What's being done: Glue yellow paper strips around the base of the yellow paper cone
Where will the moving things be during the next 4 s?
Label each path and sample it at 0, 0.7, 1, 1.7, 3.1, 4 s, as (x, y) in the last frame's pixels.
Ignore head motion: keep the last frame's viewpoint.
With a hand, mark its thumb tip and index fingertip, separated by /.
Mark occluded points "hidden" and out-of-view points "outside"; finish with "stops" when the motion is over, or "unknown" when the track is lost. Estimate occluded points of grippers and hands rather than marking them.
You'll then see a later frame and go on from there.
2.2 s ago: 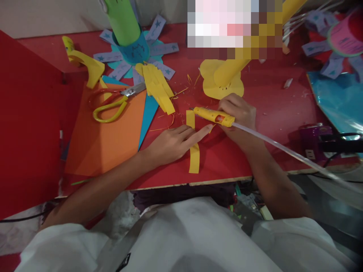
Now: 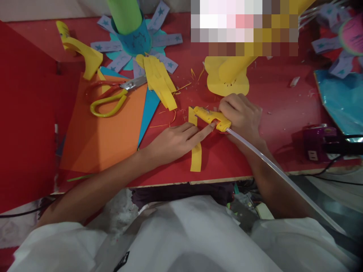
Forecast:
left hand: (190, 136)/(212, 125) (192, 138)/(197, 137) (192, 139)/(196, 139) (192, 138)/(196, 138) (266, 149)/(265, 145) (269, 145)/(263, 145)
right hand: (220, 107)/(221, 116) (220, 110)/(227, 119) (223, 112)/(231, 117) (224, 111)/(232, 117) (220, 113)/(227, 120) (221, 110)/(226, 118)

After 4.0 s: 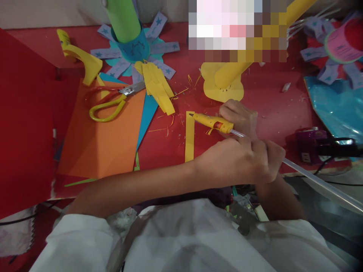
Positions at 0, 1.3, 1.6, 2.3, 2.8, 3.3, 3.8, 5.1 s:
yellow paper strip: (189, 142) (189, 142) (189, 142) (189, 142) (189, 142) (190, 143) (194, 141) (194, 131)
left hand: (263, 149)/(257, 148) (261, 154)/(263, 149) (263, 152)/(262, 149) (261, 147)/(255, 144) (235, 159)/(263, 148) (185, 163)/(195, 160) (191, 174)/(201, 157) (194, 149)/(205, 146)

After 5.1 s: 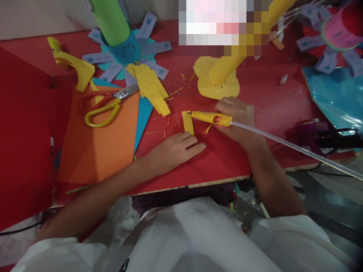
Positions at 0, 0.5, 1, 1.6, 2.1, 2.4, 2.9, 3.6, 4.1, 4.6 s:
yellow hot glue gun with glue stick: (217, 119) (217, 119) (216, 119) (215, 119) (215, 119) (223, 114) (203, 111) (188, 100) stops
yellow paper strip: (190, 131) (194, 142) (192, 140) (192, 134) (190, 133) (187, 133) (183, 131) (163, 128) (187, 136) (186, 128)
left hand: (191, 149)/(202, 146) (191, 148)/(200, 147) (184, 138)/(193, 137) (184, 134)/(192, 131) (182, 135)/(189, 136) (186, 135)/(191, 135) (182, 133)/(186, 132) (165, 129)/(169, 120) (182, 142)/(187, 144) (185, 144)/(191, 145)
right hand: (213, 118)/(220, 119) (213, 119)/(220, 119) (211, 119)/(219, 120) (210, 119)/(218, 120) (210, 118)/(215, 120) (213, 113)/(213, 110) (215, 116)/(205, 98) (175, 104)/(182, 130) (180, 104)/(189, 115) (181, 105)/(190, 113)

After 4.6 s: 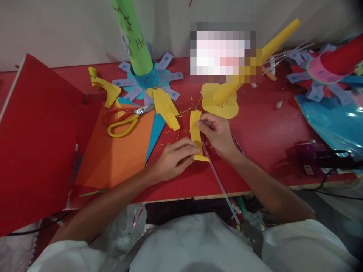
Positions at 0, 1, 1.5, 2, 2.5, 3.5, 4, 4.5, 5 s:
yellow paper strip: (197, 142) (189, 133) (188, 135) (191, 136) (191, 137) (190, 144) stops
left hand: (195, 155)/(201, 157) (189, 136)/(182, 128) (188, 134)/(182, 138) (188, 137)/(184, 141) (189, 139)/(183, 146) (183, 133)/(182, 140) (181, 133)/(181, 139) (189, 136)/(182, 138) (188, 137)/(182, 141)
right hand: (193, 122)/(200, 129) (190, 126)/(194, 134) (192, 124)/(195, 133) (196, 124)/(197, 128) (197, 124)/(197, 130) (191, 134)/(192, 138) stops

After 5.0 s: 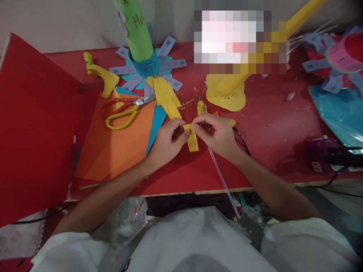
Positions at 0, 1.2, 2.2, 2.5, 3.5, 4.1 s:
yellow paper strip: (192, 138) (194, 129) (192, 118) (195, 119) (199, 117) (197, 122)
left hand: (191, 131)/(183, 135) (190, 133)/(185, 136) (184, 126)/(181, 128) (187, 124)/(182, 128) (190, 123)/(181, 129) (189, 126)/(186, 128)
right hand: (191, 125)/(193, 131) (198, 116)/(200, 122) (191, 124)/(195, 121) (189, 126)/(193, 123) (191, 121)/(195, 128) (189, 125)/(193, 126)

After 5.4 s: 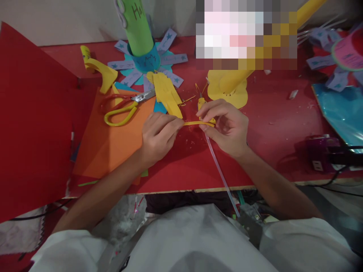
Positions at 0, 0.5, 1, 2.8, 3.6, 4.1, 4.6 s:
yellow paper strip: (196, 123) (196, 124) (195, 122) (192, 121) (193, 119) (192, 117) (195, 120)
left hand: (175, 124)/(182, 126) (176, 124)/(183, 125) (175, 123)/(182, 125) (184, 124)/(181, 126) stops
right hand: (199, 129)/(203, 124) (201, 129)/(204, 127) (202, 132)/(208, 124) (232, 114)/(208, 105) (191, 128)/(186, 118) (248, 98)/(217, 104) (195, 125)/(187, 122)

